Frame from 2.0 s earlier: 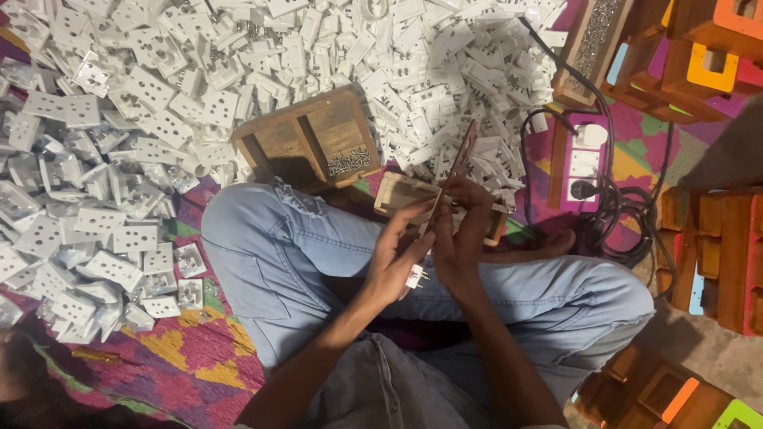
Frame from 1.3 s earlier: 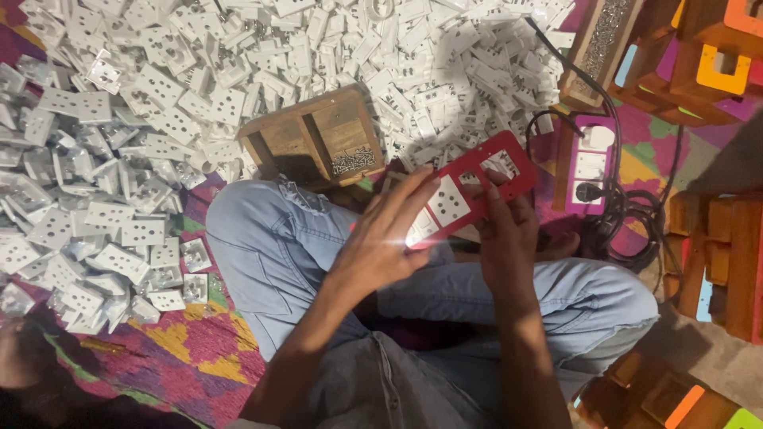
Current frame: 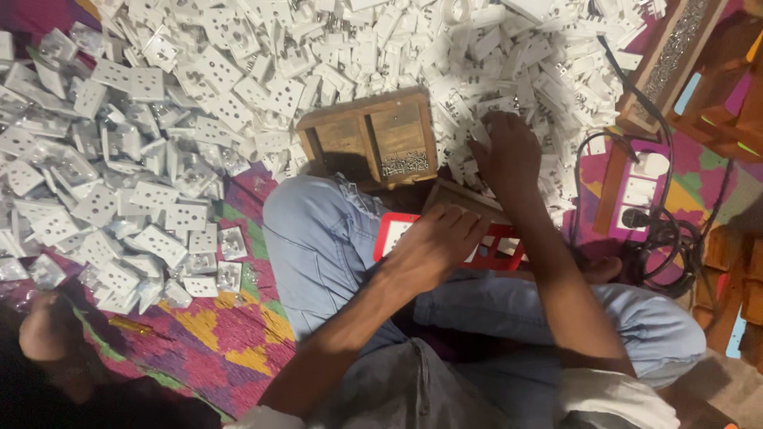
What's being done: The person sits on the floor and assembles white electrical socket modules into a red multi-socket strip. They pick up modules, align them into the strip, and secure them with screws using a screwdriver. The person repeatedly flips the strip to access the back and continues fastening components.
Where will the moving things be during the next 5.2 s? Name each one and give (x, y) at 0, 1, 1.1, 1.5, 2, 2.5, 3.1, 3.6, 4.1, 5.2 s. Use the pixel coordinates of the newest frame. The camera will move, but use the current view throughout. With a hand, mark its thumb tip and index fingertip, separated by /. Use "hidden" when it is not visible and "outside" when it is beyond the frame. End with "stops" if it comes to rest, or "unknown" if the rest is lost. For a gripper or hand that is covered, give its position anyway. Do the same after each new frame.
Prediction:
red multi-socket strip plate: (451, 242) (461, 221) (464, 220) (466, 223) (466, 223) (465, 225) (463, 227) (463, 227) (462, 226) (455, 255)
white switch module: hidden (537, 224) (532, 225) (523, 227) (513, 226) (494, 223) (499, 223) (498, 224) (495, 223) (490, 273)
left hand: (460, 248)/(484, 215) (467, 259)/(475, 170) (469, 259)/(475, 166) (468, 265)/(475, 164) (464, 260)/(476, 165) (466, 260)/(477, 173) (462, 260)/(482, 179) (461, 260)/(481, 178) (461, 258)/(484, 183) (460, 271)/(472, 262)
right hand: (470, 144)/(485, 121) (530, 242)/(540, 214) (524, 246)/(534, 217) (522, 248)/(531, 221) (515, 252)/(527, 227) (496, 247)/(508, 236) (493, 238)/(513, 223) (491, 238)/(511, 240) (496, 235)/(510, 237) (446, 200)/(438, 185)

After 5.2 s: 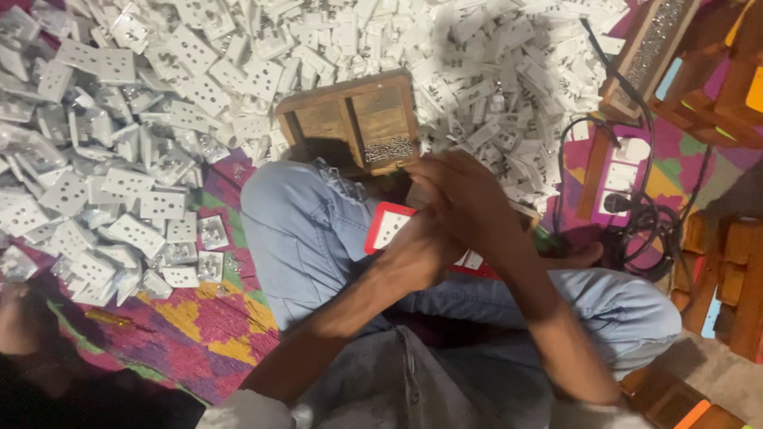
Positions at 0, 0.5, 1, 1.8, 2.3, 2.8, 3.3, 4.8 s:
white switch module: (473, 259) (468, 254) (471, 248) (474, 243) (487, 242) stops
left hand: (443, 256)/(456, 247) (439, 249)/(457, 239) (440, 251)/(460, 225) (440, 266)/(469, 218) (450, 270)/(479, 207) (451, 273)/(477, 211) (471, 279)/(482, 212) (471, 267)/(477, 214)
right hand: (427, 185)/(419, 169) (394, 158)/(393, 154) (416, 142)/(413, 136) (515, 232)/(522, 223) (544, 223)/(542, 224) (550, 215)/(555, 212) (548, 216)/(539, 207) (529, 229)/(531, 217)

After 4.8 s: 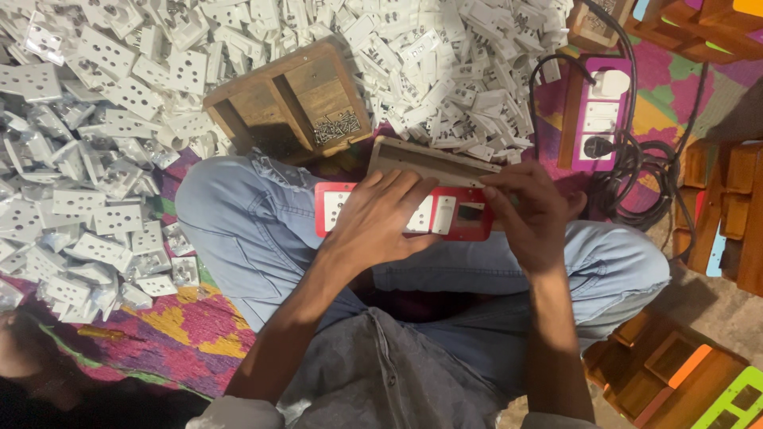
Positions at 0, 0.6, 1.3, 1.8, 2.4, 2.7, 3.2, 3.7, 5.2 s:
red multi-socket strip plate: (404, 211) (404, 212) (403, 215) (409, 209) (364, 134) (329, 125) (298, 135) (274, 163) (343, 167)
white switch module: (444, 214) (442, 215) (439, 222) (448, 210) (362, 129) (319, 87) (275, 91) (249, 114) (339, 128)
left hand: (431, 240)/(428, 183) (431, 239)/(428, 183) (413, 244)/(434, 192) (422, 249)/(446, 198) (361, 209)/(332, 136) (301, 125)/(335, 114) (268, 130)/(296, 109) (219, 142)/(298, 115) (297, 145)/(362, 128)
right hand: (487, 192)/(486, 179) (460, 210)/(458, 199) (451, 214)/(454, 206) (491, 174)/(483, 166) (531, 159)/(508, 161) (431, 177)/(431, 170) (343, 126)/(348, 106) (333, 135)/(342, 120) (469, 147)/(458, 142)

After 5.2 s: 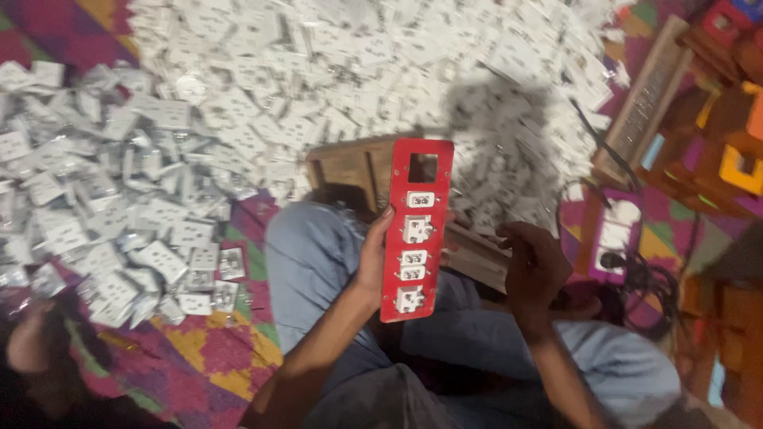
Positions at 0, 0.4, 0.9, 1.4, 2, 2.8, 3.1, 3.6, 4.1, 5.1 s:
red multi-socket strip plate: (416, 230) (459, 266) (461, 271) (463, 272) (458, 263) (452, 256) stops
white switch module: (421, 199) (471, 242) (472, 248) (475, 249) (465, 238) stops
left hand: (386, 205)/(437, 203) (441, 244)/(473, 248) (442, 246)/(471, 266) (446, 246)/(476, 265) (433, 238)/(468, 246) (427, 227)/(466, 236) (425, 228)/(467, 236) (428, 229)/(471, 239) stops
right hand: (518, 236)/(510, 230) (509, 262)/(511, 255) (500, 258)/(502, 248) (502, 256)/(505, 250) (483, 268)/(495, 239) (475, 268)/(482, 239) (475, 267)/(483, 238) (480, 267)/(498, 238) (480, 264)/(495, 247) (477, 265)/(487, 249)

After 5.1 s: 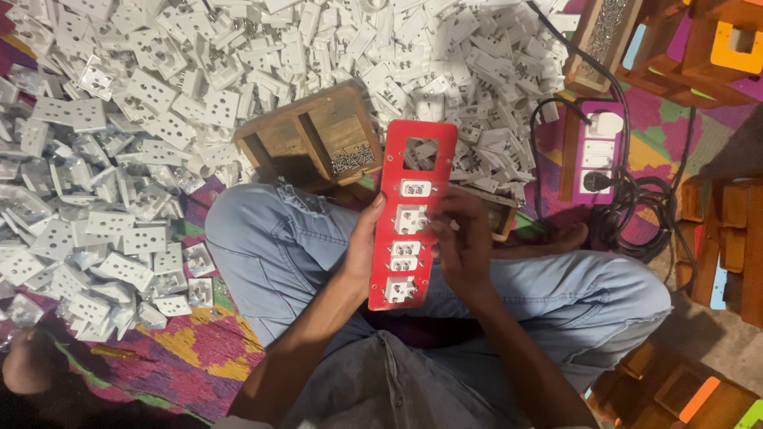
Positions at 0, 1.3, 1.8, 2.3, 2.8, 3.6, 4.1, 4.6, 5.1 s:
red multi-socket strip plate: (410, 217) (411, 216) (407, 219) (393, 232) (389, 230) (395, 225) stops
white switch module: (416, 188) (416, 188) (426, 211) stops
left hand: (379, 193)/(425, 194) (380, 197)/(422, 194) (441, 247)/(403, 180) (416, 236)/(408, 193) (414, 231)/(408, 199) (415, 245)/(401, 199) (419, 244)/(402, 188) stops
right hand: (435, 220)/(443, 200) (436, 222)/(443, 197) (585, 183)/(574, 172) (430, 189)/(428, 177) (355, 163)/(342, 155) (405, 153)/(399, 142) (446, 233)/(442, 223) (440, 227)/(437, 221) (432, 231)/(469, 178)

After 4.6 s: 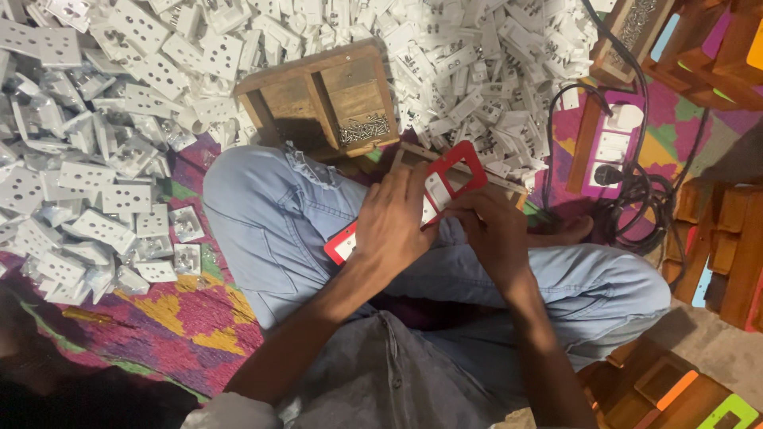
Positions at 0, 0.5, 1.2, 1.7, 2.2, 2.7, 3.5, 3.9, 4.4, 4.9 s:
red multi-socket strip plate: (408, 204) (409, 204) (410, 202) (426, 201) (431, 204) (284, 121) (272, 124) (285, 132) (354, 147) (450, 200)
white switch module: (438, 191) (440, 191) (435, 188) (454, 188) (459, 188) (280, 80) (263, 80) (278, 82) (366, 104) (474, 174)
left hand: (434, 223)/(422, 163) (433, 228)/(423, 163) (432, 227)/(419, 162) (431, 237)/(461, 202) (439, 237)/(466, 196) (241, 156)/(254, 90) (217, 151)/(245, 81) (234, 147)/(255, 83) (317, 156)/(344, 100) (436, 202)/(451, 164)
right hand: (455, 210)/(454, 203) (445, 213)/(488, 161) (451, 202)/(463, 163) (485, 178)/(480, 168) (495, 179)/(487, 169) (417, 174)/(415, 167) (286, 153)/(283, 143) (305, 158)/(303, 147) (435, 156)/(445, 149) (494, 188)/(499, 176)

